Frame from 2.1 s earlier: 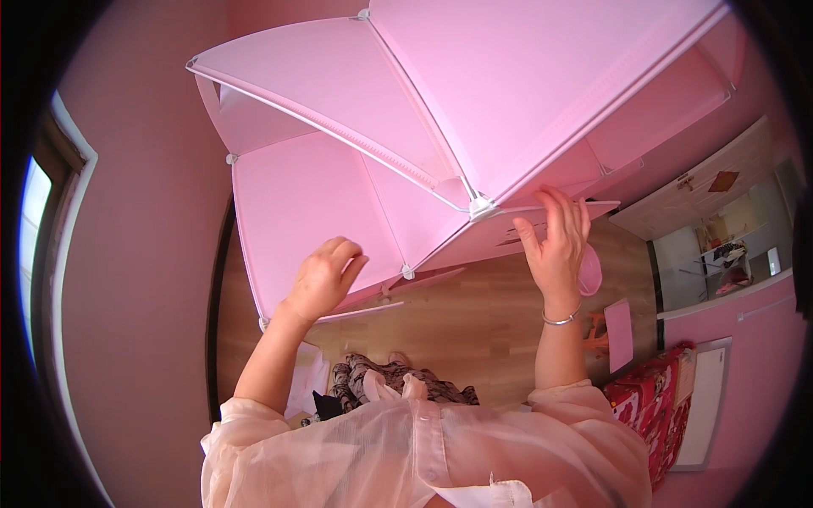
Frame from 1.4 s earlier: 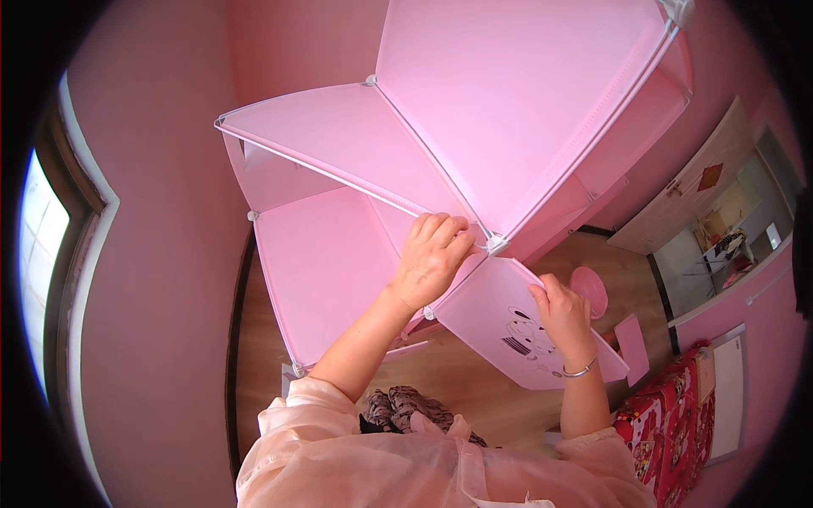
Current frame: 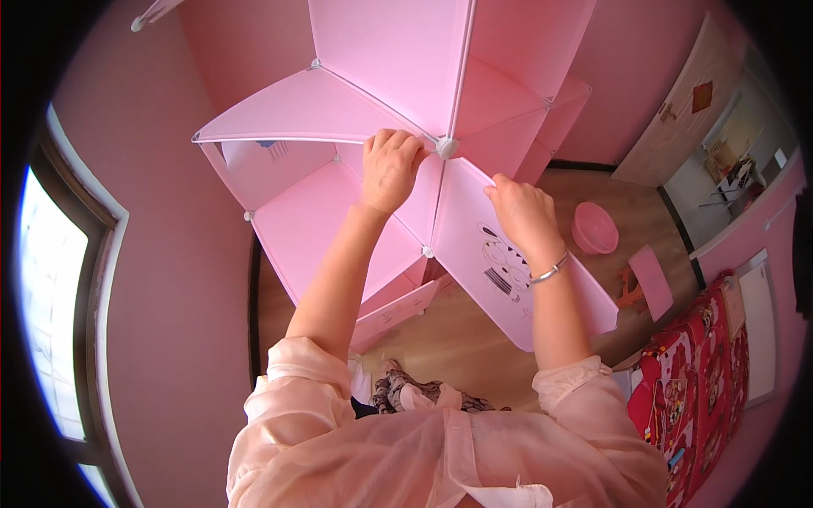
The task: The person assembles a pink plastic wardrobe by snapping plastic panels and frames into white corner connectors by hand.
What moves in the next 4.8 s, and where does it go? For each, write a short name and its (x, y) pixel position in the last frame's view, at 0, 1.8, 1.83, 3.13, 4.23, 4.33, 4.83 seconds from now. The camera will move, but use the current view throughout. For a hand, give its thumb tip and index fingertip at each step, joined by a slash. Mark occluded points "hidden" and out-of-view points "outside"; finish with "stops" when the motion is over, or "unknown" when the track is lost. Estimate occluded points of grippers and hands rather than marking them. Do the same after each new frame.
pink plastic cube wardrobe: (413, 159) (418, 179) (415, 177) (400, 193) (400, 193) (400, 193) (392, 206)
pink door panel with tiger cartoon: (508, 260) (509, 281) (508, 278) (522, 268) stops
pink door panel with zebra cartoon: (394, 315) (390, 317) (391, 319) (380, 376) (328, 386) stops
left hand: (427, 151)/(422, 146) (369, 296)/(384, 302) (370, 297)/(385, 302) (382, 360)/(378, 361) (338, 391)/(338, 371) (342, 392)/(338, 374) (344, 392)/(341, 373)
right hand: (492, 186)/(505, 193) (496, 201)/(518, 208) (497, 201)/(519, 208) (401, 387)/(403, 378) (349, 340)/(362, 344) (350, 313)/(364, 327) (349, 308)/(368, 319)

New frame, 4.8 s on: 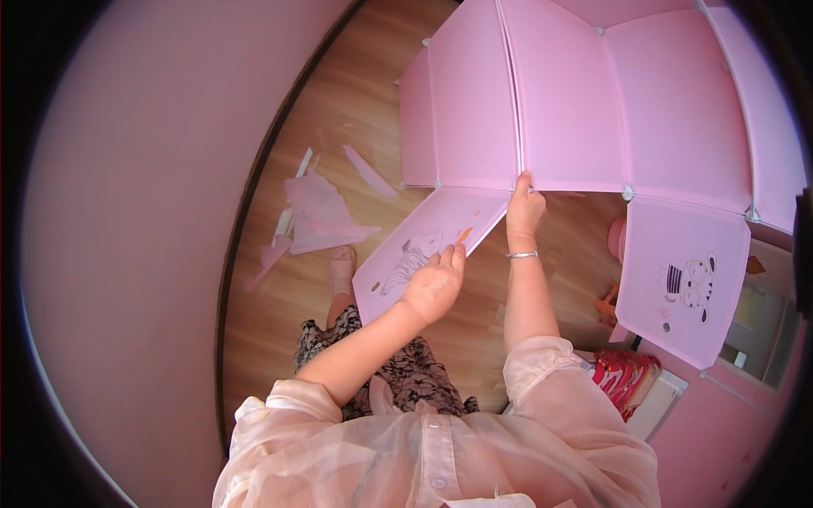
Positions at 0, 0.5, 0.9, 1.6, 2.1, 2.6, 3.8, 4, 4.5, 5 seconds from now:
pink plastic cube wardrobe: (597, 108) (598, 107) (599, 111) (603, 121) (618, 118) (631, 146) (642, 100) (643, 90) (647, 104) (634, 87)
pink door panel with zebra cartoon: (423, 251) (434, 250) (406, 240) (478, 264) (510, 247) (509, 234) (557, 302) (547, 296) (543, 294) (556, 275)
left hand: (447, 276)/(456, 246) (455, 282)/(460, 252) (423, 255)/(441, 231) (505, 293)/(498, 263) (503, 194)/(515, 179) (508, 205)/(521, 182) (532, 256)/(541, 234) (527, 251)/(528, 233) (448, 78)/(443, 78) (436, 12)/(435, 6)
right hand: (524, 171)/(515, 194) (522, 168)/(512, 196) (521, 175)/(516, 202) (500, 200)/(503, 193) (510, 208)/(510, 207) (496, 208)/(497, 213) (521, 260)/(523, 265) (520, 255)/(521, 259) (525, 265)/(528, 261) (528, 239)/(532, 234)

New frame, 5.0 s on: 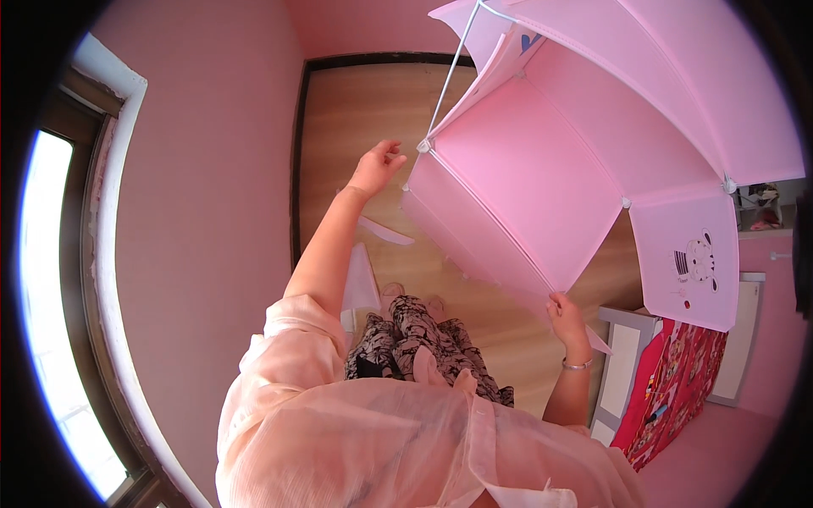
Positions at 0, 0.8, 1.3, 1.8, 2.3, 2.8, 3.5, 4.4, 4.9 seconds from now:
pink plastic cube wardrobe: (591, 127) (607, 115) (613, 93) (628, 108) (630, 83) (634, 78) (631, 77) (633, 98) (645, 95)
pink door panel with zebra cartoon: (574, 328) (591, 333) stops
left hand: (402, 157)/(396, 145) (433, 158)/(419, 142) (449, 173)/(439, 169) (446, 174)/(437, 170) (443, 180)/(436, 173) (444, 173)/(435, 168) (440, 175)/(434, 170) (431, 178)/(420, 178) (436, 169)/(427, 162)
right hand: (549, 303)/(552, 295) (534, 246)/(533, 243) (598, 42)/(601, 42) (553, 48)/(573, 50) (522, 62)/(545, 43) outside (524, 59)/(539, 40) (550, 105)/(556, 88) (611, 110)/(622, 95)

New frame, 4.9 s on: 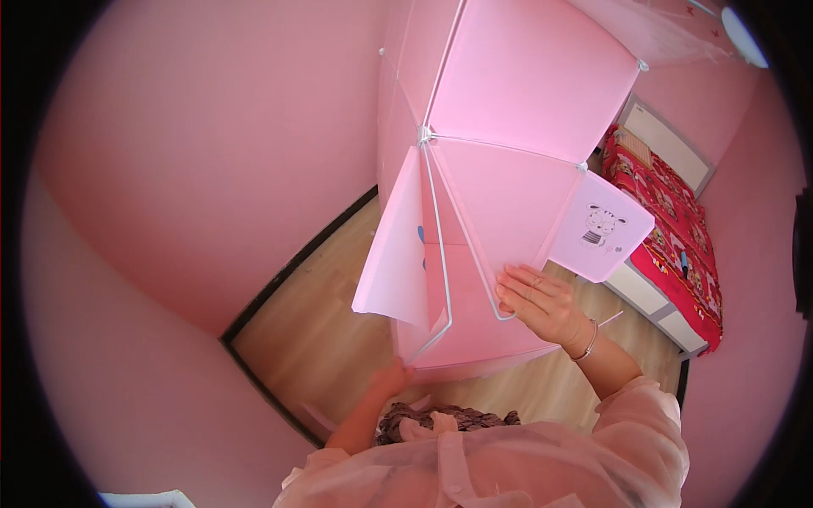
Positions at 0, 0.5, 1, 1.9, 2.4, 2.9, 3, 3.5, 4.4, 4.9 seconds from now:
pink plastic cube wardrobe: (483, 190) (482, 200) (479, 195) (477, 179) (492, 177) (439, 181) stops
left hand: (411, 366)/(399, 364) (411, 368)/(400, 369) (403, 360)/(393, 364) (422, 366)/(411, 354) (416, 365)/(406, 365) (497, 381)/(478, 394) (545, 358)/(525, 372) (622, 296)/(613, 295) (655, 207)/(651, 205) (633, 183)/(631, 181)
right hand: (500, 302)/(499, 290) (461, 307)/(471, 295) (470, 297)/(477, 286) (497, 303)/(492, 292) (555, 320)/(563, 301) (660, 322)/(664, 312) (665, 324)/(668, 317) (677, 290)/(676, 287) (656, 207)/(653, 207) (612, 164)/(609, 166)

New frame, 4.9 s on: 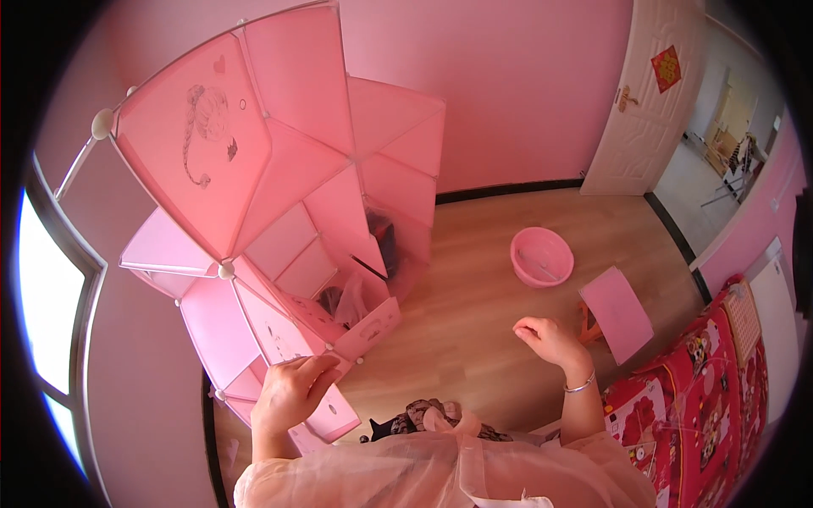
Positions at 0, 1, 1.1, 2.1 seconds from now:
pink plastic cube wardrobe: (280, 216) (280, 216) (280, 216) (270, 195)
left hand: (334, 372)/(331, 366) (417, 165)/(414, 167) (414, 158)/(411, 161) (402, 145)/(394, 155)
right hand: (521, 331)/(520, 331) (491, 156)/(489, 160) (485, 148)/(484, 153) (338, 75)/(334, 84)

